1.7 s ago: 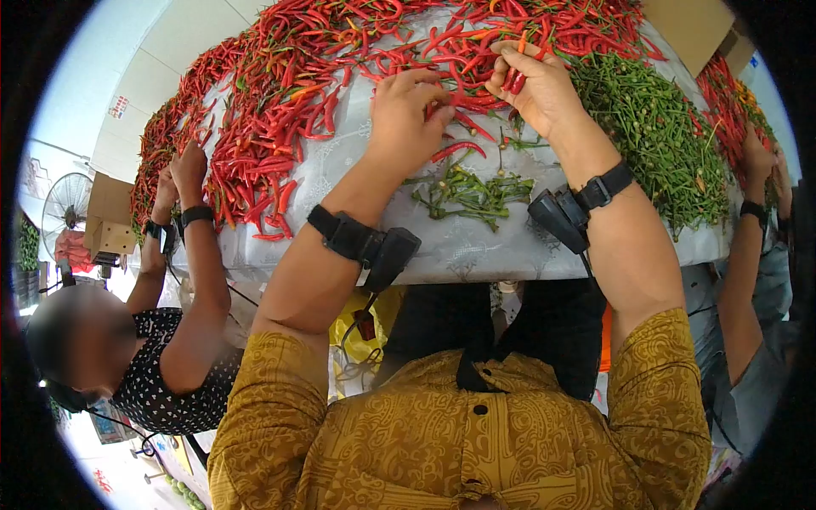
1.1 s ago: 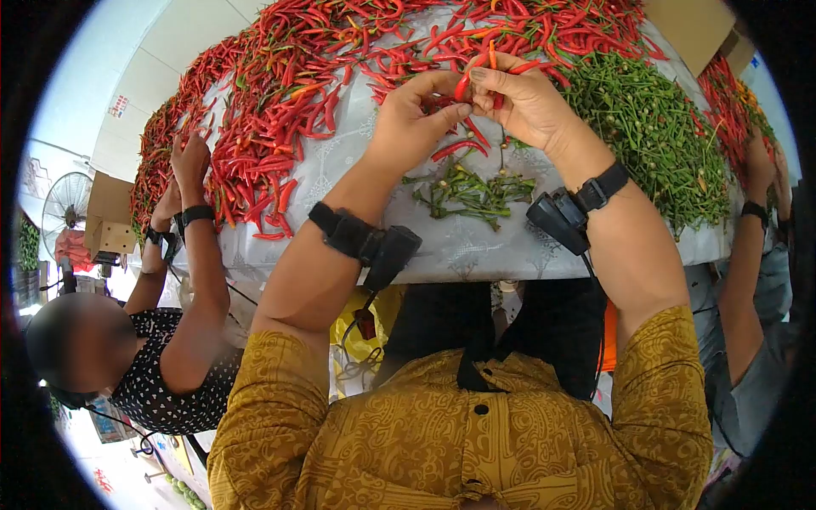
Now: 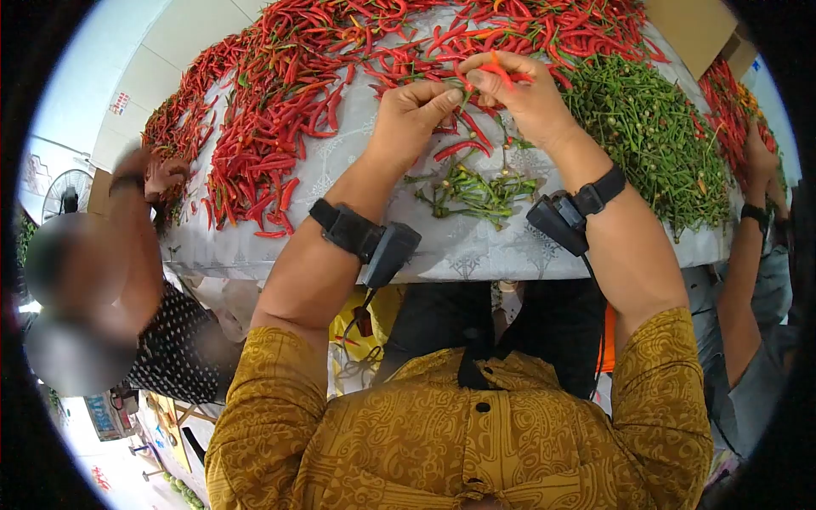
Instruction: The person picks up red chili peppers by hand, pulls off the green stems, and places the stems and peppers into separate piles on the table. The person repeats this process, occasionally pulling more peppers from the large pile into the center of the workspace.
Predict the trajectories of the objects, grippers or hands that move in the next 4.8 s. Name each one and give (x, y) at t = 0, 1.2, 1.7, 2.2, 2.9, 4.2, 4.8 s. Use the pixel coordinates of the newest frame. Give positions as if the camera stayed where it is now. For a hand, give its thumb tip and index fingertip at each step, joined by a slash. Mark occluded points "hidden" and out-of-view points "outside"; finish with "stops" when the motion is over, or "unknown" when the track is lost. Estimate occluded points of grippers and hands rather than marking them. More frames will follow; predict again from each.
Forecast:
bunch of red chili peppers: (507, 78) (506, 87) (515, 97) (509, 87) (519, 81) (512, 85) (508, 102)
red chili pepper: hidden hidden hidden (488, 78) (472, 69) hidden hidden
left hand: (455, 91)/(461, 103) (476, 135)/(477, 125) (449, 130)/(463, 115) (452, 99)/(445, 84) (447, 98)/(439, 93) (480, 141)/(485, 117) (426, 81)/(428, 66)
right hand: (471, 80)/(463, 73) (499, 55)/(486, 63) (493, 62)/(491, 59) (468, 90)/(456, 76) (491, 61)/(482, 56) (499, 57)/(497, 62) (477, 68)/(483, 82)

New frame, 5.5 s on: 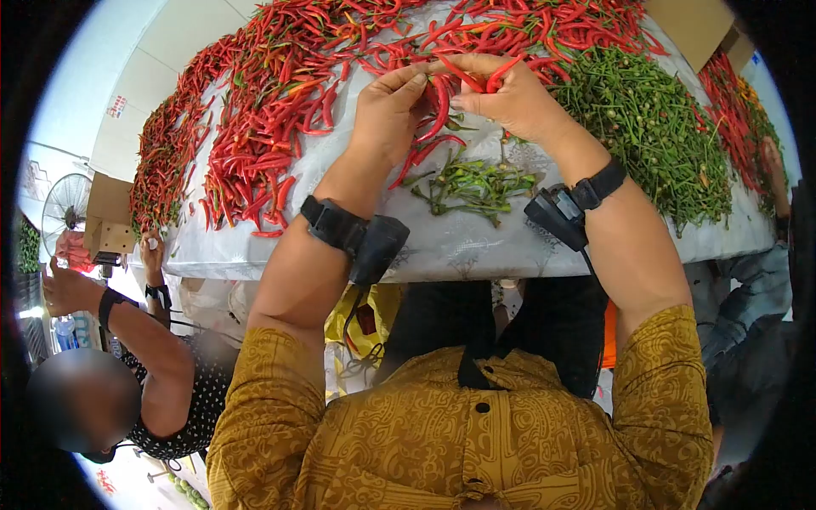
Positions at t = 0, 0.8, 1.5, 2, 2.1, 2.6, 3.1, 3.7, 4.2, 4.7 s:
bunch of red chili peppers: (495, 82) (500, 73) (514, 78) (516, 81) (517, 80) (503, 91) (503, 91) (521, 82) (522, 78) (516, 83)
left hand: (421, 76)/(432, 67) (449, 93)/(453, 94) (462, 111)/(464, 94) (447, 146)/(454, 135) (449, 144)/(457, 130) (421, 71)/(427, 68) (426, 77)/(429, 73) (422, 87)/(432, 84) (439, 136)/(436, 122) (431, 144)/(427, 132)
right hand: (459, 104)/(440, 67) (463, 79)/(455, 68) (506, 43)/(495, 50) (507, 43)/(500, 46) (508, 41)/(501, 46) (467, 81)/(456, 76) (468, 81)/(460, 72) (505, 47)/(496, 47) (518, 42)/(512, 39) (509, 45)/(500, 39)

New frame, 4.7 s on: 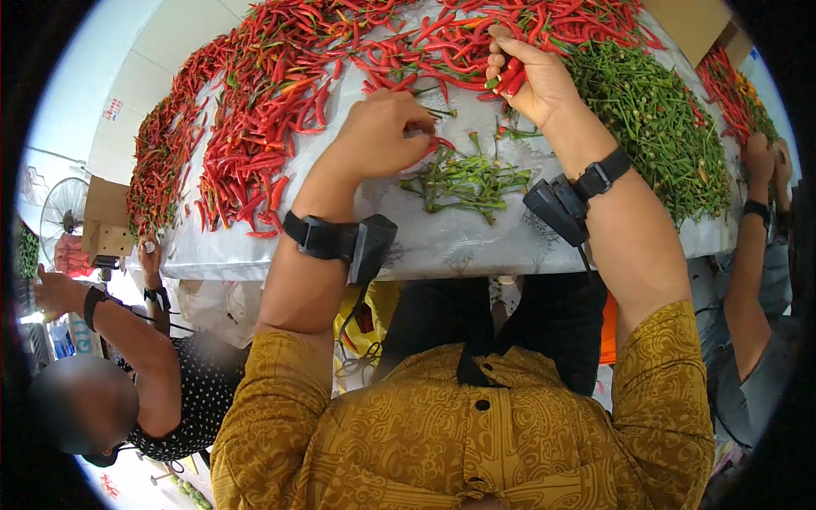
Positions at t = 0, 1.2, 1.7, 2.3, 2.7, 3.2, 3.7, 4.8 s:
bunch of red chili peppers: (510, 78) (497, 89) (498, 91) (486, 92) (481, 94) (484, 94) (487, 91) hidden
curved red chili pepper: (428, 150) (428, 150) (429, 127) (445, 96) (454, 86) (454, 84) (453, 75) hidden
left hand: (424, 141)/(421, 130) (422, 122)/(416, 113) (429, 138)/(424, 129) (445, 97)/(445, 93) (441, 91)/(438, 86) (434, 90)/(437, 86) (421, 104)/(431, 105) (458, 127)/(451, 113)
right hand: (503, 39)/(494, 34) (464, 69)/(459, 71) (468, 72)/(465, 70) (455, 91)/(455, 87) (448, 100)/(455, 93) (453, 102)/(458, 97) (465, 87)/(455, 75) (302, 27)/(333, 7)

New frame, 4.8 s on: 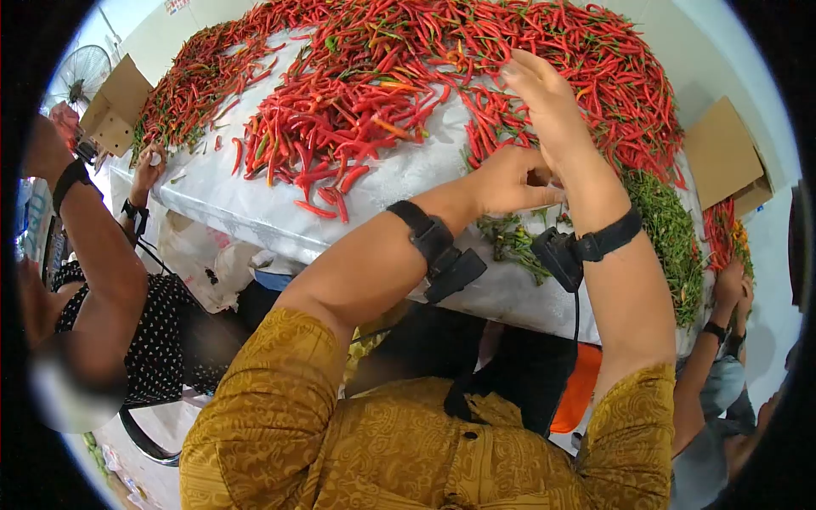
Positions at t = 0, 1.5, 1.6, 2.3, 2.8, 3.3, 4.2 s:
orange chili pepper: hidden hidden hidden (543, 153) (560, 147) (565, 153) (568, 160)
left hand: (553, 202)/(548, 188) (496, 182)/(512, 178) (496, 181)/(510, 177) (537, 137)/(539, 130) (531, 140)/(530, 139) (535, 159)/(536, 155) (554, 182)/(547, 179)
right hand: (508, 64)/(512, 55) (616, 145)/(596, 137) (612, 144)/(593, 138) (547, 175)/(541, 152) (578, 156)/(572, 145) (592, 149)/(580, 140) (591, 147)/(578, 146)

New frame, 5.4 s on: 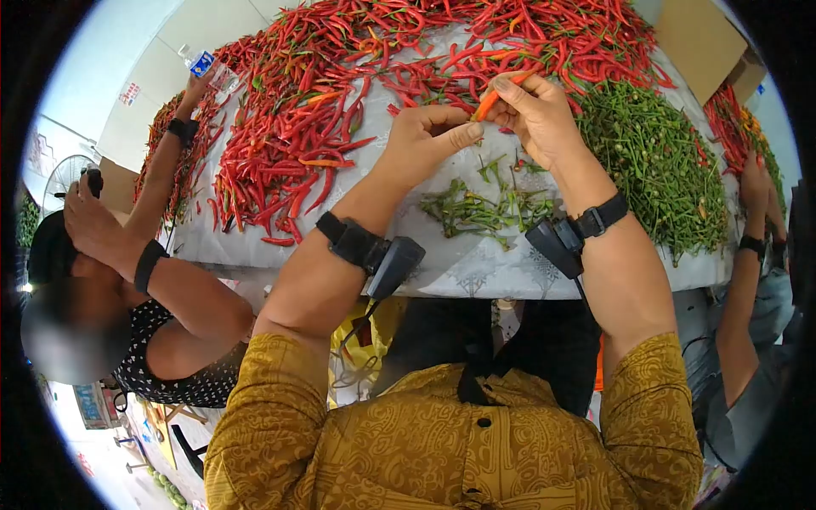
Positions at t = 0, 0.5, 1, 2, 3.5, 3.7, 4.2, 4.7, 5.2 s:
orange chili pepper: (490, 99) (495, 94) (532, 85) (527, 82) (536, 77) (512, 96) (522, 94) (534, 90) (534, 86)
red chili pepper: hidden hidden hidden (429, 102) (518, 111) (496, 106) (507, 100) (518, 94) (521, 127)
red chili pepper: hidden hidden hidden hidden (455, 119) (454, 128) (469, 117) (480, 109) (485, 105)
left hand: (473, 129)/(469, 127) (470, 131)/(471, 129) (442, 148)/(442, 129) (439, 103)/(439, 89) (477, 125)/(472, 98) (472, 134)/(459, 84) (477, 132)/(466, 96) (465, 115)/(465, 133) (468, 120)/(472, 130)
right hand: (502, 81)/(496, 82) (518, 72)/(505, 74) (521, 70)/(509, 69) (500, 88)/(496, 88) (519, 68)/(516, 81) (473, 120)/(465, 104) (482, 110)/(476, 106) (490, 95)/(488, 89) (492, 86)/(484, 97)

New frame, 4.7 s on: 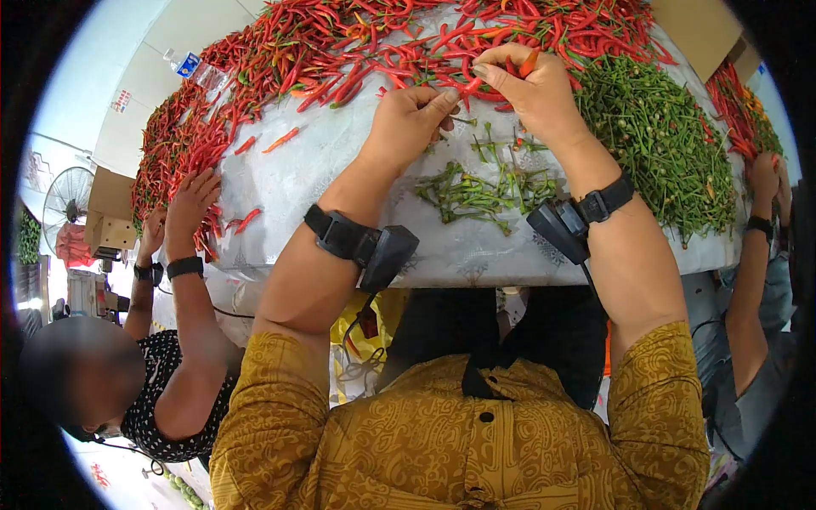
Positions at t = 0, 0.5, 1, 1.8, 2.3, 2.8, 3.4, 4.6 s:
orange chili pepper: (528, 64) (528, 60) (542, 57) (524, 67) (523, 66) (531, 58) (531, 58) (512, 69)
red chili pepper: (511, 69) (516, 104) (522, 98) hidden hidden (515, 106) (516, 103) hidden
red chili pepper: (472, 87) (477, 83) (498, 68) hidden hidden hidden hidden hidden
red chili pepper: hidden hidden hidden (431, 93) (465, 72) (476, 60) (478, 71) (493, 63)
left hand: (457, 94)/(458, 113) (459, 98)/(465, 109) (465, 109)/(468, 124) (432, 108)/(420, 102) (459, 97)/(452, 75) (460, 95)/(460, 92) (457, 106)/(467, 103) (452, 90)/(449, 73)
right hand: (481, 71)/(479, 66) (482, 62)/(476, 74) (502, 48)/(492, 61) (478, 78)/(473, 65) (473, 81)/(469, 66) (485, 61)/(478, 58) (495, 54)/(485, 59) (477, 95)/(479, 82)

